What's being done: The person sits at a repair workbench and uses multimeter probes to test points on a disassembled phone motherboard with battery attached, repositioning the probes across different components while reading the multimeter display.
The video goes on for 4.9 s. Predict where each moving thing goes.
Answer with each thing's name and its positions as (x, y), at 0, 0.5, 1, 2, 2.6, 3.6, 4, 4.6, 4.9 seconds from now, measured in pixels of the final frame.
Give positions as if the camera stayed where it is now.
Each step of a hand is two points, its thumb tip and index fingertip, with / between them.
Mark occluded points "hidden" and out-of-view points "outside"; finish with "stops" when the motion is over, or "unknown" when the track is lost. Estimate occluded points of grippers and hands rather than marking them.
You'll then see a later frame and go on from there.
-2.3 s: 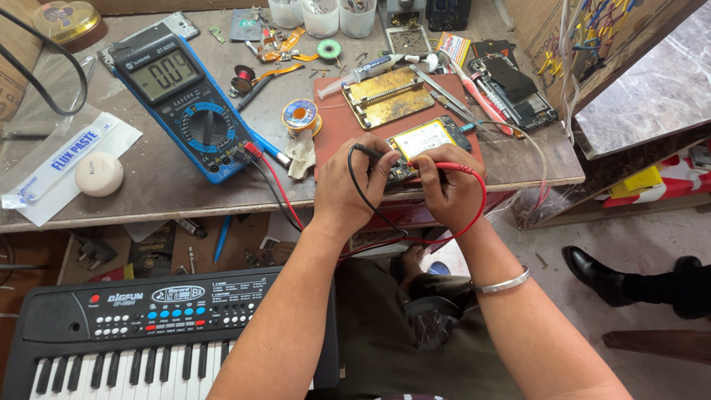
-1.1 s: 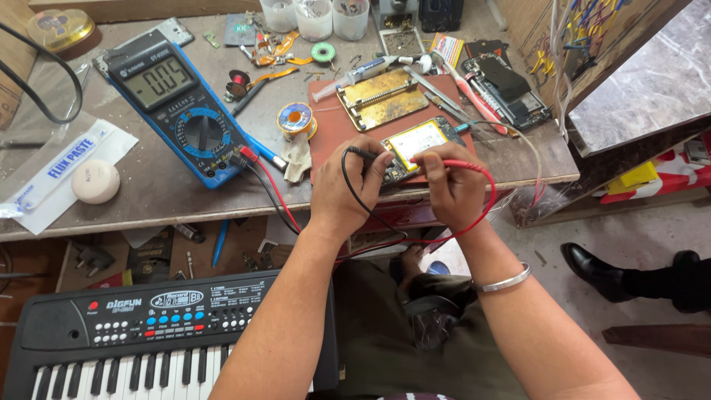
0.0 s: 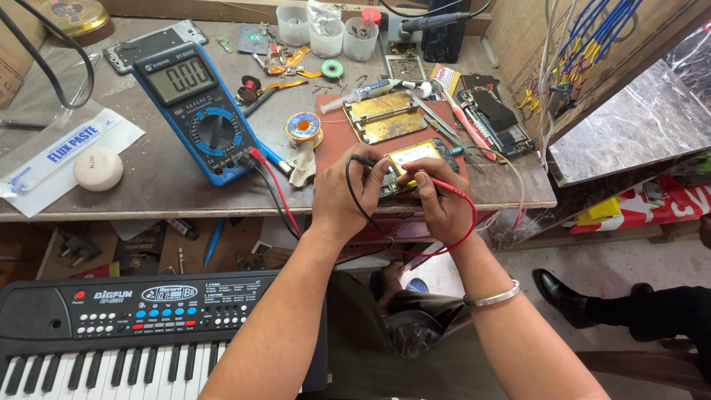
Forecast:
black multimeter probe: (366, 162) (367, 160) (367, 160) (366, 161) (362, 159) (347, 153) stops
red multimeter probe: (433, 181) (429, 184) (419, 197) (418, 193) (433, 188) (422, 187) (420, 188) (423, 189) (429, 182)
left hand: (387, 159)/(376, 163) (388, 160)/(377, 163) (389, 159)/(378, 163) (388, 159)/(376, 163) (386, 158)/(374, 162) (368, 144)/(362, 152) stops
right hand: (420, 173)/(409, 167) (417, 173)/(409, 166) (402, 184)/(397, 171) (404, 181)/(400, 172) (416, 176)/(413, 165) (409, 178)/(406, 168) (407, 178)/(402, 167) (411, 177)/(403, 167) (418, 175)/(412, 165)

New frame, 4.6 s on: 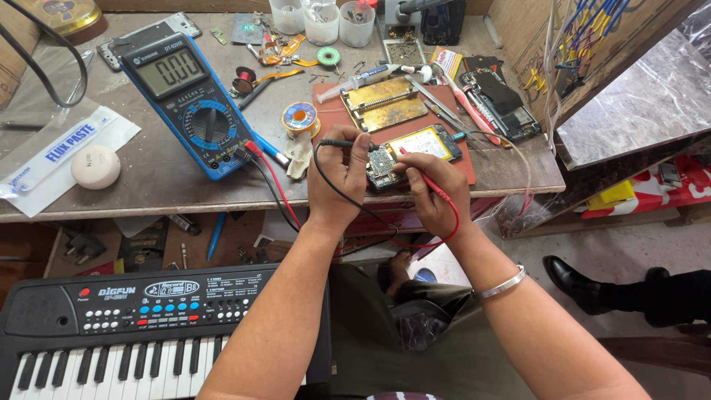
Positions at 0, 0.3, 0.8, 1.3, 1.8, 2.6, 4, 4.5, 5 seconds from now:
black multimeter probe: (345, 143) (345, 145) (342, 149) (335, 154) (342, 151) (338, 168) (334, 165) stops
left hand: (366, 135)/(362, 142) (366, 134)/(363, 144) (363, 139)/(361, 146) (355, 146)/(351, 153) (362, 144)/(357, 151) (357, 158)/(354, 165) (352, 150)/(352, 158) stops
right hand: (412, 166)/(404, 156) (419, 164)/(413, 154) (407, 168)/(408, 159) (398, 169)/(400, 159) (399, 170)/(402, 156) (408, 177)/(408, 168) (396, 187)/(413, 167) (401, 182)/(407, 170) (383, 198)/(407, 167)

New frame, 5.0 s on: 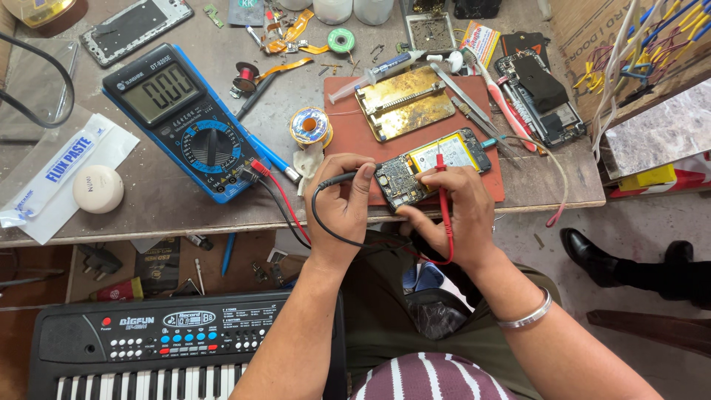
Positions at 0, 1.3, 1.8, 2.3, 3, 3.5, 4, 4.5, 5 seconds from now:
black multimeter probe: (348, 176) (349, 176) (348, 177) (349, 178) (359, 182) (360, 183) (369, 185) stops
red multimeter probe: (442, 186) (433, 182) (438, 182) (447, 180) (473, 171) stops
phone motherboard: (400, 182) (401, 181) (401, 181) (414, 174) (427, 165) stops
left hand: (370, 164)/(368, 166) (370, 164)/(368, 167) (371, 163)/(368, 167) (370, 166)/(369, 167) (386, 171)/(384, 171) (389, 173)/(386, 175) stops
right hand: (401, 208)/(429, 179) (393, 209)/(421, 175) (399, 203)/(423, 173) (418, 191)/(433, 172) (458, 171)/(461, 159) stops

